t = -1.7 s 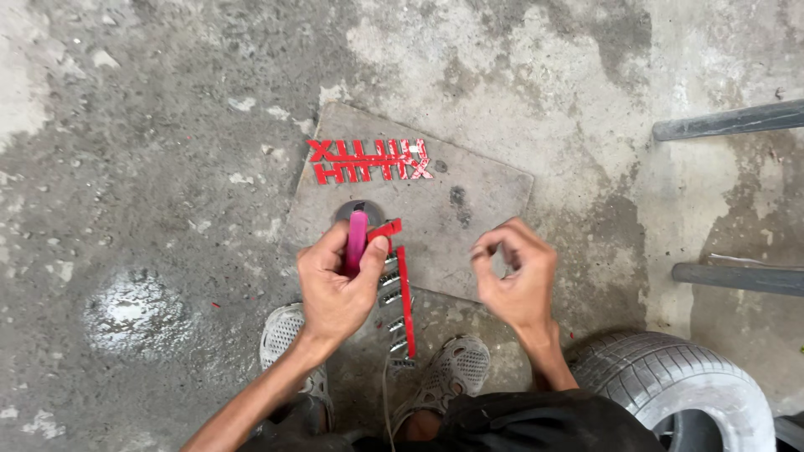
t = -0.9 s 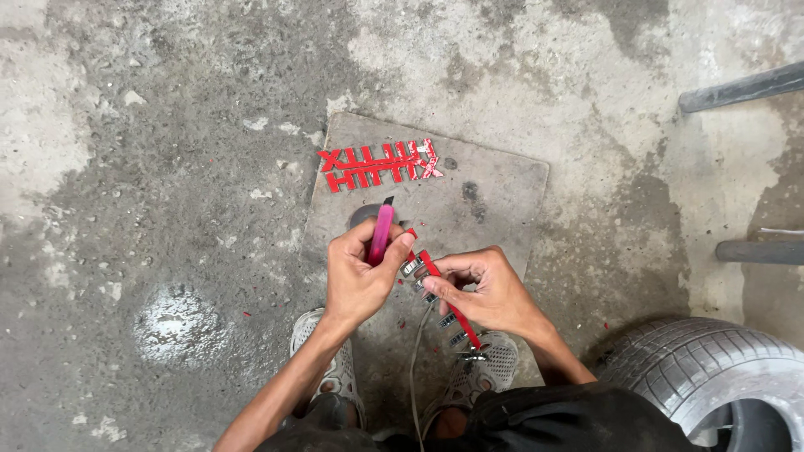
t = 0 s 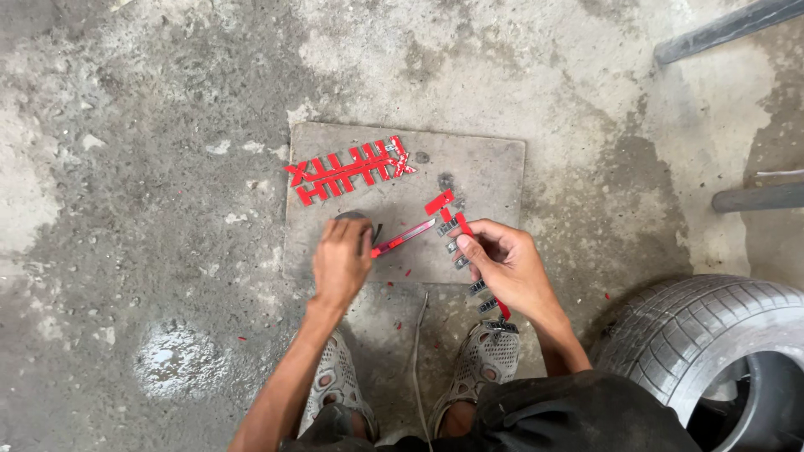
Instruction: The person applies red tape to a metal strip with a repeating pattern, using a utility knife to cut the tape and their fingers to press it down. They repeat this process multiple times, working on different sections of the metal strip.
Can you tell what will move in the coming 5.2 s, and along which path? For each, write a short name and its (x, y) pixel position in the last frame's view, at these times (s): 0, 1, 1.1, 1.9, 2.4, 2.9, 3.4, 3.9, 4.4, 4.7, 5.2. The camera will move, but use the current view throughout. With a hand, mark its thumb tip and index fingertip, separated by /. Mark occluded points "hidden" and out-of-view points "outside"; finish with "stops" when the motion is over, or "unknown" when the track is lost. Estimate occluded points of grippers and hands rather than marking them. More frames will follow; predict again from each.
chrome HILUX emblem strip: (470, 261) (450, 273) (449, 278) (448, 294) (448, 301) (442, 298) (446, 302) (439, 295) (444, 296) stops
roll of red-backed tape: (357, 231) (383, 279) (387, 281) (377, 303) (378, 307) (380, 311) stops
left hand: (369, 237)/(368, 223) (398, 276)/(398, 268) (405, 277)/(404, 270) (411, 283)/(408, 282) (418, 285)/(409, 286) (419, 287)/(412, 284) (415, 299)/(404, 298) (393, 273)/(391, 266) (400, 274)/(399, 279) (404, 284)/(402, 292) (396, 278)/(394, 288)
right hand: (460, 242)/(450, 235) (439, 253)/(428, 248) (438, 258)/(430, 255) (436, 273)/(434, 263) (439, 277)/(441, 270) (437, 282)/(441, 271) (438, 271)/(433, 265) (429, 280)/(426, 274) (427, 283)/(428, 281) (430, 289)/(435, 291) (426, 286)/(429, 287)

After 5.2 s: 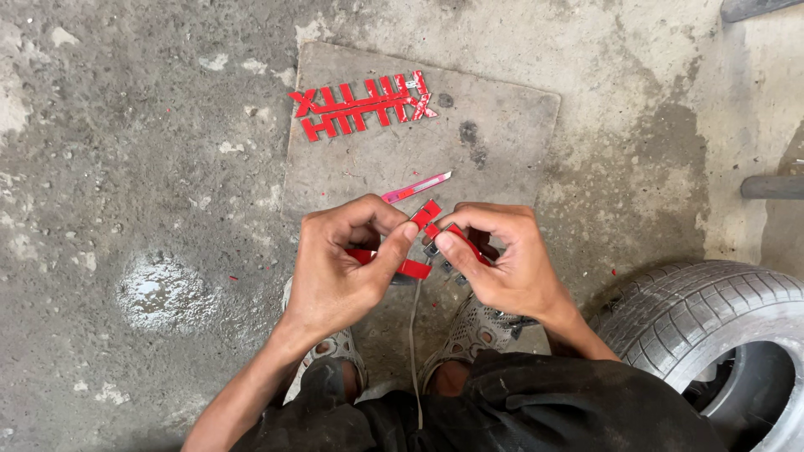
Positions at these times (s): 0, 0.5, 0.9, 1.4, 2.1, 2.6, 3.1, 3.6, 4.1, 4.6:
chrome HILUX emblem strip: (462, 257) (465, 256) (469, 254) (467, 249) (460, 246) (457, 219) (452, 232) (447, 230) (449, 236) (452, 246)
roll of red-backed tape: (387, 265) (389, 270) (393, 272) (392, 272) (394, 269) (372, 269) (385, 242) stops
left hand: (409, 226)/(406, 236) (413, 233)/(411, 243) (417, 235)/(415, 243) (412, 235)/(408, 246) (406, 226)/(405, 236) (391, 266)/(393, 255) (405, 234)/(401, 224) (407, 221)/(402, 218) (409, 221)/(404, 220) (411, 224)/(408, 225)
right hand: (441, 238)/(443, 240) (438, 240)/(438, 233) (441, 241)/(440, 237) (434, 239)/(436, 237) (437, 237)/(435, 227) (447, 225)/(443, 216) (439, 225)/(431, 213) (434, 227)/(432, 206) (434, 225)/(436, 212) (438, 225)/(438, 215)

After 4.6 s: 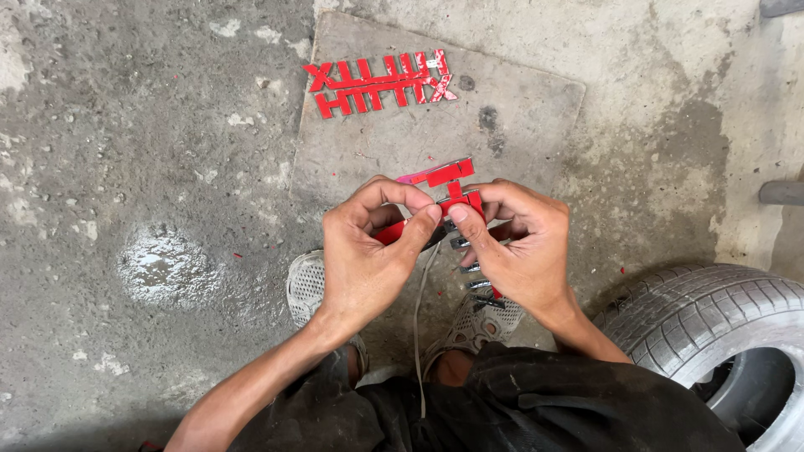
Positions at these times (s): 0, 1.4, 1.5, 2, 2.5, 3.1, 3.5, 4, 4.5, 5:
chrome HILUX emblem strip: (470, 235) (478, 253) (479, 254) (477, 243) (477, 248) (487, 250) (486, 252) (485, 250) (492, 225) (486, 220)
roll of red-backed tape: (402, 232) (406, 239) (407, 239) (404, 240) (405, 237) (409, 241) (414, 240) (412, 240) (418, 206) (421, 190)
left hand: (429, 209)/(425, 210) (436, 216)/(431, 221) (437, 218)/(432, 222) (433, 218)/(428, 225) (436, 217)/(432, 222) (445, 222)/(440, 227) (453, 222)/(445, 224) (449, 223)/(444, 223) (434, 207)/(447, 180) (451, 181)/(451, 175)
right hand: (457, 211)/(457, 202) (480, 211)/(465, 214) (467, 214)/(462, 220) (465, 206)/(467, 211) (464, 208)/(467, 214) (467, 214)/(469, 215) (477, 209)/(474, 213) (468, 215)/(468, 216) (483, 200)/(483, 191) (474, 188)/(474, 175)

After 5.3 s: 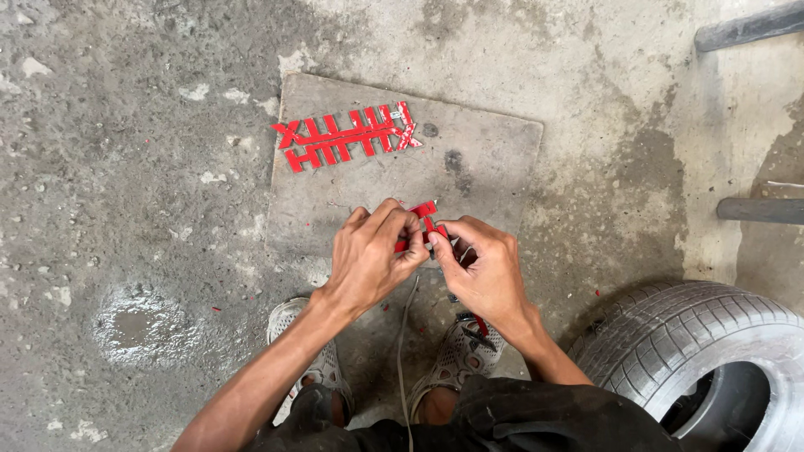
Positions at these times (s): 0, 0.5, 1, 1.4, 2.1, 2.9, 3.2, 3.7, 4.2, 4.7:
chrome HILUX emblem strip: (446, 267) (430, 210) (450, 209) stops
roll of red-backed tape: (400, 245) (389, 222) (379, 200) stops
pink utility knife: (406, 224) (406, 224) (406, 224) (406, 224) (415, 243) (419, 237) (418, 238) (417, 238) (410, 244) (379, 268)
left hand: (416, 237)/(409, 233) (401, 202)/(402, 190) (393, 237)/(402, 214) (395, 235)/(393, 222) (389, 254)/(389, 241) (387, 267)/(402, 233) (387, 268)/(402, 233) (387, 272)/(401, 236) (381, 276)/(395, 242) (381, 226)/(383, 202)
right hand: (434, 237)/(436, 226) (432, 213)/(430, 198) (424, 232)/(420, 228) (428, 234)/(427, 231) (422, 249)/(420, 233) (419, 249)/(419, 235) (420, 249)/(420, 235) (418, 249)/(419, 236) (419, 248)/(419, 235) (417, 237)/(420, 231)

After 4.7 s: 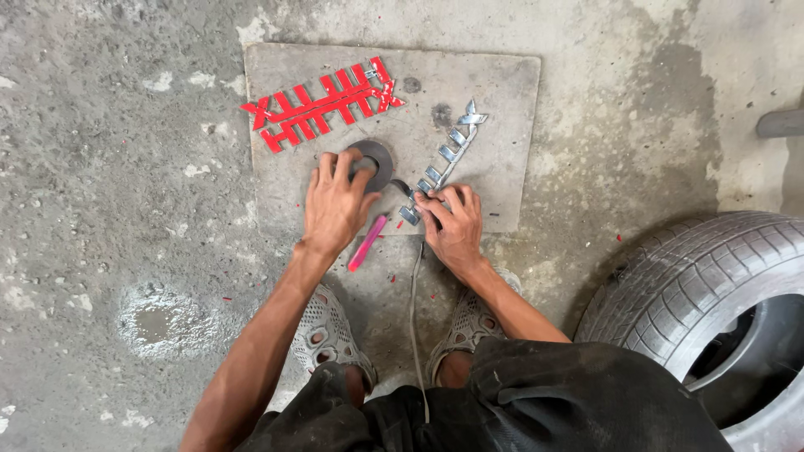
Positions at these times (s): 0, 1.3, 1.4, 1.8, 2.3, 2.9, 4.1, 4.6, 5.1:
chrome HILUX emblem strip: (443, 164) (445, 188) (444, 190) (454, 212) (435, 252) (431, 265) (442, 270) (449, 269) (447, 259)
roll of red-backed tape: (366, 166) (336, 255) (334, 261) (372, 268) (375, 270) (377, 285) (371, 287) (373, 294) (369, 287)
left hand: (375, 196)/(372, 170) (308, 243)/(324, 230) (311, 239)/(326, 228) (378, 252)/(378, 242) (395, 255)/(392, 254) (399, 263)/(394, 264) (415, 272)/(409, 280) (419, 271)/(412, 276) (409, 265)/(407, 269)
right hand: (413, 203)/(415, 196) (433, 200)/(427, 168) (439, 203)/(436, 168) (458, 200)/(437, 203) (436, 246)/(419, 239) (441, 255)/(425, 245) (429, 254)/(425, 260) (438, 248)/(435, 260) (429, 261)/(427, 258)

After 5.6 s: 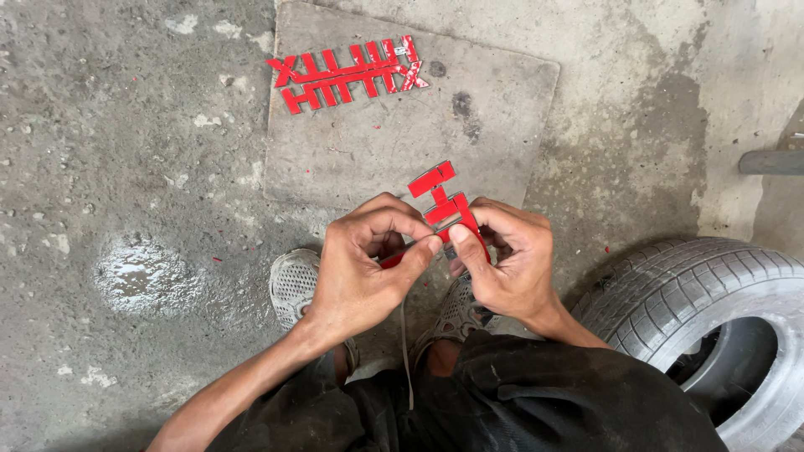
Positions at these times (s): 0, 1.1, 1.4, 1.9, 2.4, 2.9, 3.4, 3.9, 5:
chrome HILUX emblem strip: (467, 241) (437, 179) (444, 161) (445, 163) (450, 164) (447, 165) (445, 166) (443, 170) (446, 162)
roll of red-backed tape: (393, 257) (375, 143) (379, 145) (379, 145) (379, 145) (379, 145) (379, 145) (379, 145) (379, 130)
pink utility knife: hidden (372, 223) (372, 223) (375, 229) (416, 194) (407, 187) (408, 187) (404, 192) (314, 189)
left hand: (431, 242)/(429, 245) (406, 169)/(412, 156) (393, 189)/(400, 167) (373, 237)/(376, 220) (396, 207)/(407, 190) (387, 208)/(401, 178) (386, 208)/(401, 181) (383, 218)/(396, 190) (381, 155)/(403, 126)
right hand: (453, 226)/(446, 229) (440, 182)/(433, 169) (433, 187)/(416, 167) (427, 194)/(419, 176) (426, 195)/(421, 177) (425, 195)/(417, 175) (420, 200)/(418, 181) (419, 206)/(419, 188) (419, 190)/(418, 170)

